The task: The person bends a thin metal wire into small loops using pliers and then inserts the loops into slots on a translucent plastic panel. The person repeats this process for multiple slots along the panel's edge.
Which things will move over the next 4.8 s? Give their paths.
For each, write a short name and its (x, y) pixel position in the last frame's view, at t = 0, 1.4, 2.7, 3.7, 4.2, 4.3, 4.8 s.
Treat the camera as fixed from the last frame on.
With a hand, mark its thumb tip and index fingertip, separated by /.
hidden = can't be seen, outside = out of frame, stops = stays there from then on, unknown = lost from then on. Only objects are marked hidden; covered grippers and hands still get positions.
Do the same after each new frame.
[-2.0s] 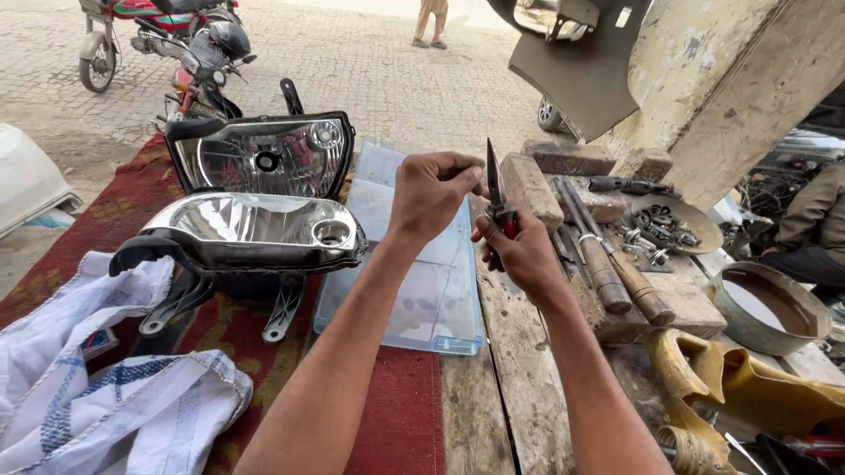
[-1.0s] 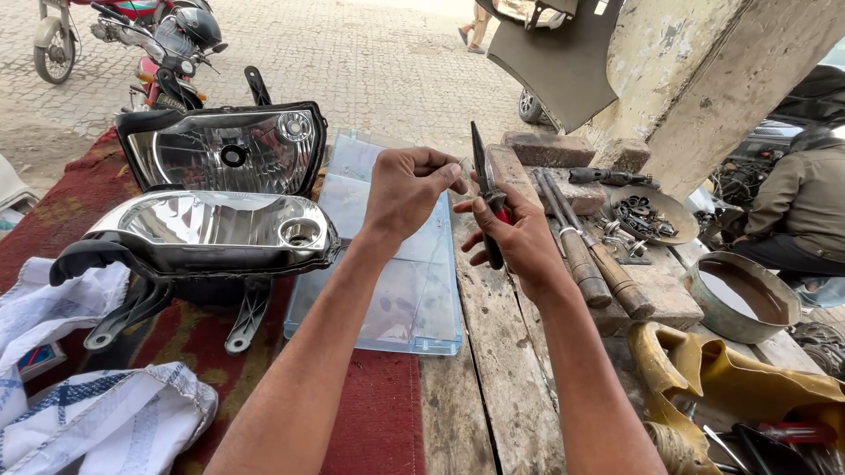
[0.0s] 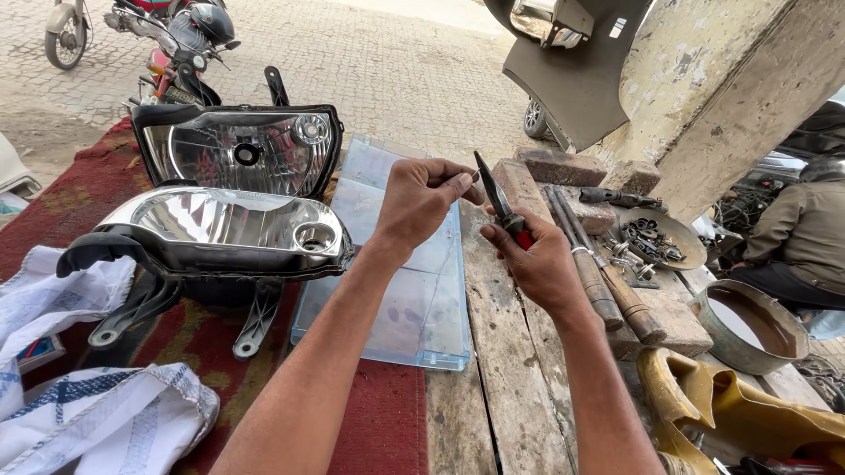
needle-nose pliers with red and black handles: (508, 218) (511, 203) (534, 257) (511, 264) (518, 268) (520, 265) (532, 269)
thin metal wire: (471, 175) (477, 171) (522, 214) (493, 212) (497, 208) (501, 208) (518, 216)
left hand: (470, 175)/(481, 171) (474, 164)/(480, 178) (527, 209)/(532, 229) (492, 208)/(497, 226) (496, 204)/(499, 224) (498, 204)/(504, 224) (515, 220)/(507, 232)
right hand: (486, 229)/(490, 217) (505, 225)/(507, 192) (510, 266)/(507, 258) (485, 264)/(485, 247) (486, 275)/(483, 272) (493, 269)/(488, 256) (506, 270)/(489, 278)

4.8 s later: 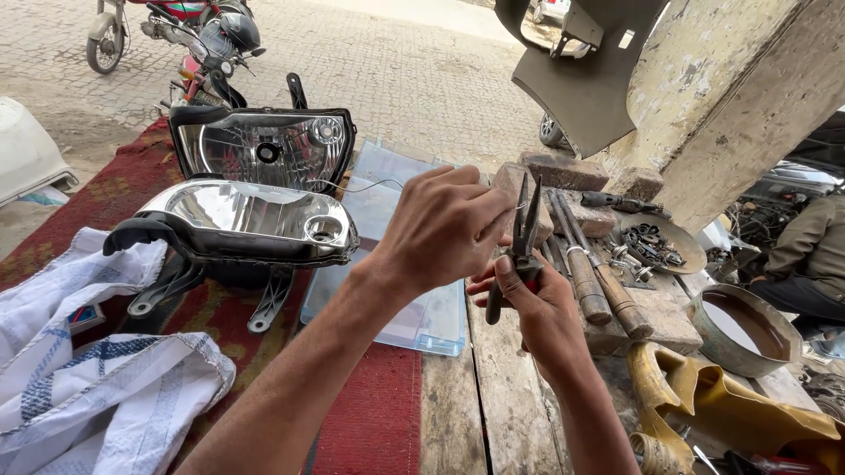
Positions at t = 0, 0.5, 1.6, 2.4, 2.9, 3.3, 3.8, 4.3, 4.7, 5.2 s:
needle-nose pliers with red and black handles: (520, 259) (516, 261) (500, 263) (522, 283) (537, 276) (524, 274) (536, 255) (516, 238) (516, 243) (505, 253)
thin metal wire: (506, 208) (497, 213) (485, 218) (504, 225) (511, 231) (503, 230) (503, 195) (484, 196) (486, 199) (491, 231)
left hand: (503, 212)/(496, 223) (494, 214)/(495, 224) (482, 215)/(494, 226) (498, 226)/(503, 239) (499, 232)/(509, 249) (496, 226)/(500, 246) (496, 202)/(506, 204) (478, 199)/(489, 197) (480, 207)/(490, 203) (490, 234)/(504, 238)
right hand: (496, 259)/(482, 267) (485, 265)/(482, 260) (481, 263)/(476, 254) (502, 286)/(496, 267) (514, 282)/(513, 262) (501, 279)/(501, 260) (507, 255)/(515, 241) (493, 237)/(502, 224) (490, 240)/(502, 234) (478, 258)/(481, 240)

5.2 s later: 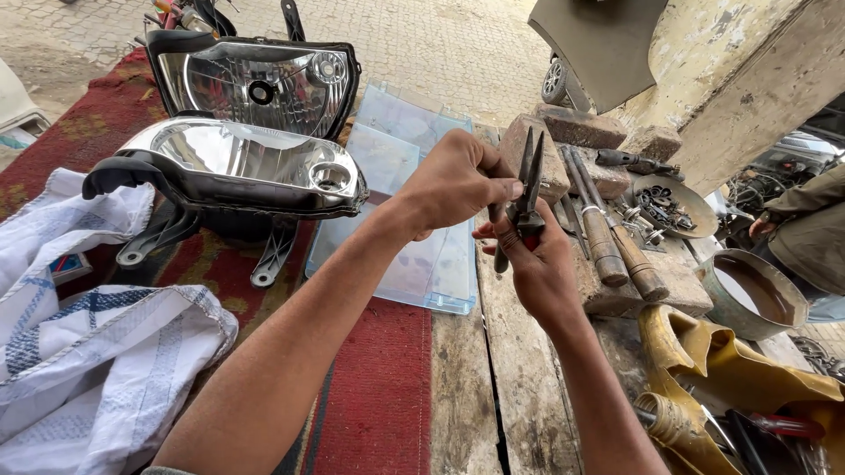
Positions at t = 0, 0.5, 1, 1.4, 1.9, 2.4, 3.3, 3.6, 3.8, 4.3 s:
needle-nose pliers with red and black handles: (526, 212) (532, 221) (525, 228) (523, 227) (516, 229) (523, 228) (533, 233) (548, 240) (544, 217) (530, 224)
thin metal wire: (515, 187) (521, 202) (497, 218) (480, 220) (469, 214) (472, 197) (460, 210) (513, 164) (483, 178) (478, 184)
left hand: (514, 191)/(528, 195) (517, 204)/(524, 192) (523, 217)/(546, 198) (520, 218)/(542, 198) (509, 209)/(533, 190) (505, 181)/(512, 172) (520, 163)/(530, 155) (518, 159)/(524, 158) (501, 164)/(510, 172) (506, 169)/(508, 179)
right hand: (497, 217)/(500, 198) (494, 221)/(499, 233) (492, 230)/(497, 250) (495, 228)/(496, 235) (490, 230)/(487, 230) (494, 234)/(494, 244) (566, 221)/(501, 249) (563, 241)/(503, 243) (519, 217)/(519, 197) (504, 229)/(509, 208)

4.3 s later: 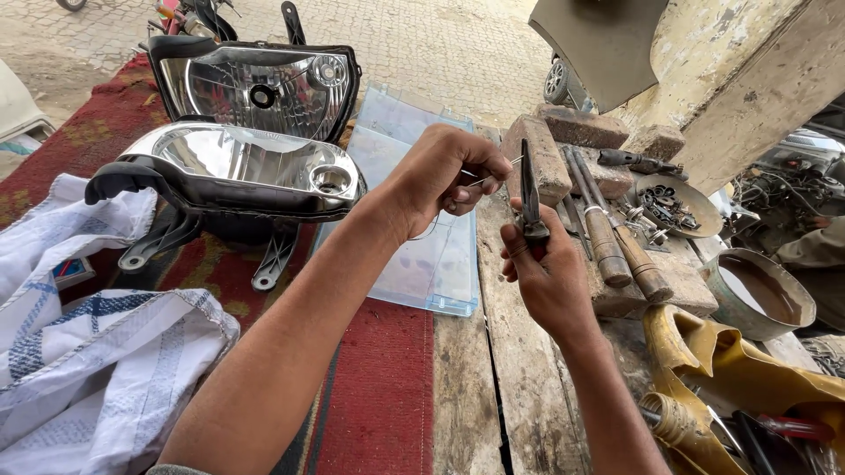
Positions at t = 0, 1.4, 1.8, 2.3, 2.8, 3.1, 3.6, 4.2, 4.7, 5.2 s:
needle-nose pliers with red and black handles: (531, 222) (534, 228) (530, 230) (540, 237) (537, 221) (534, 226) (530, 226) (528, 229) (556, 174) (576, 172)
thin metal wire: (478, 182) (514, 152) (514, 154) (526, 164) (516, 158) (517, 156) (496, 178) (496, 183) (451, 209) (486, 171)
left hand: (506, 166)/(508, 177) (507, 169)/(506, 176) (514, 165)/(513, 176) (530, 161)/(534, 172) (513, 170)/(511, 179) (518, 178)/(514, 185) (512, 169)/(507, 175) (512, 182)/(513, 175) (479, 169)/(498, 164) (487, 180)/(500, 166)
right hand: (505, 227)/(510, 206) (507, 228)/(511, 225) (543, 214)/(493, 240) (548, 237)/(502, 249) (515, 228)/(536, 204) (504, 228)/(525, 221) (504, 227)/(514, 215) (498, 235)/(500, 235) (551, 200)/(574, 179) (584, 193)/(574, 190)

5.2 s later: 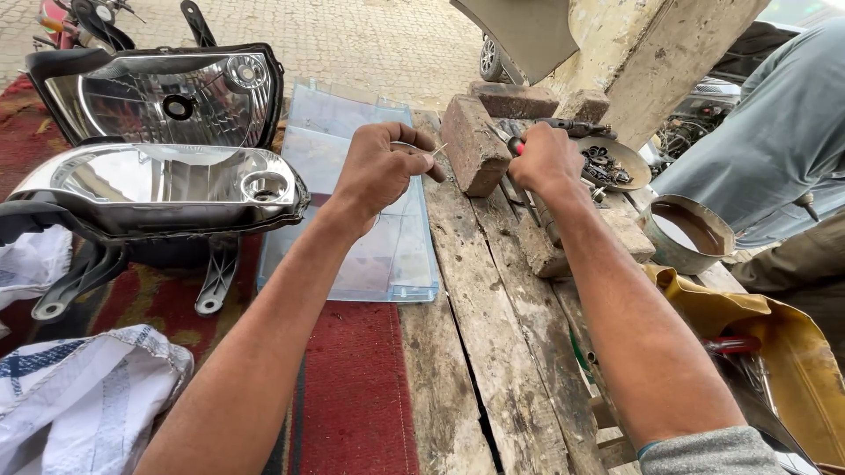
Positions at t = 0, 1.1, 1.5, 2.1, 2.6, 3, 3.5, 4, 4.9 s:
needle-nose pliers with red and black handles: (514, 145) (463, 199) (464, 216) (472, 204) (474, 207) (474, 214) (476, 207) (477, 210) (467, 214)
thin metal wire: (422, 156) (423, 157) (433, 158) (438, 159) (443, 161) (444, 166) (456, 193) (451, 201) (417, 192)
left hand: (425, 165)/(436, 149) (419, 162)/(429, 161) (432, 159)/(439, 158) (435, 159)/(440, 167) (439, 159)/(446, 162) (441, 166)/(450, 169) (456, 197)/(468, 197) (459, 200)/(472, 197) (436, 179)/(445, 174)
right hand: (524, 164)/(515, 162) (451, 212)/(451, 191) (477, 200)/(439, 229) (459, 218)/(469, 191) (445, 218)/(461, 195) (452, 221)/(454, 217) (455, 216)/(461, 195) (456, 220)/(453, 213) (450, 220)/(441, 233)

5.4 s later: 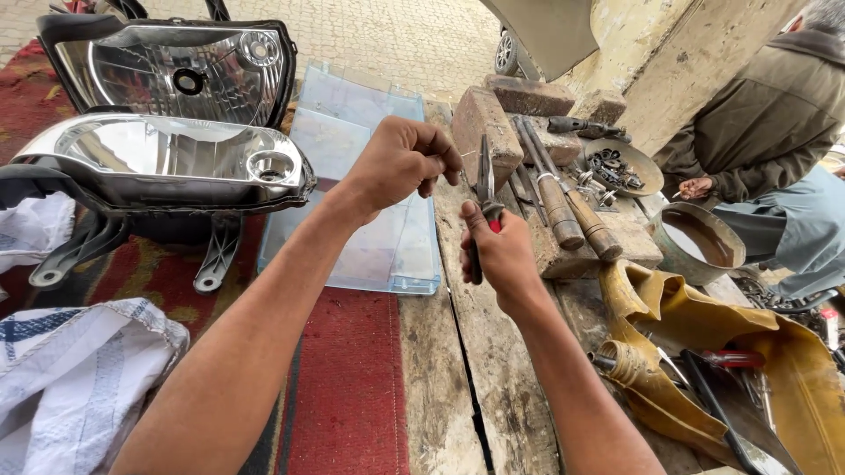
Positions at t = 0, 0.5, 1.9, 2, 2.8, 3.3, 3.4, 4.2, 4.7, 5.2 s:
needle-nose pliers with red and black handles: (487, 206) (487, 214) (472, 217) (479, 213) (477, 205) (476, 208) (473, 209) (474, 210) (474, 209) (508, 167)
thin metal wire: (452, 160) (445, 155) (445, 140) (450, 149) (449, 138) (450, 142) (450, 144) (444, 148) (432, 180) (416, 197)
left hand: (442, 165)/(462, 167) (467, 152)/(467, 139) (451, 150)/(446, 163) (456, 148)/(452, 161) (449, 164)/(445, 168) (449, 166)/(449, 169) (450, 165)/(447, 170) (448, 159)/(447, 170) (455, 168)/(455, 165) (435, 157)/(451, 154)
right hand: (467, 199)/(460, 223) (513, 201)/(450, 220) (506, 195)/(438, 234) (519, 193)/(450, 236) (460, 214)/(481, 186) (457, 212)/(472, 194) (455, 214)/(469, 197) (453, 214)/(461, 207) (452, 216)/(450, 213) (492, 188)/(513, 171)

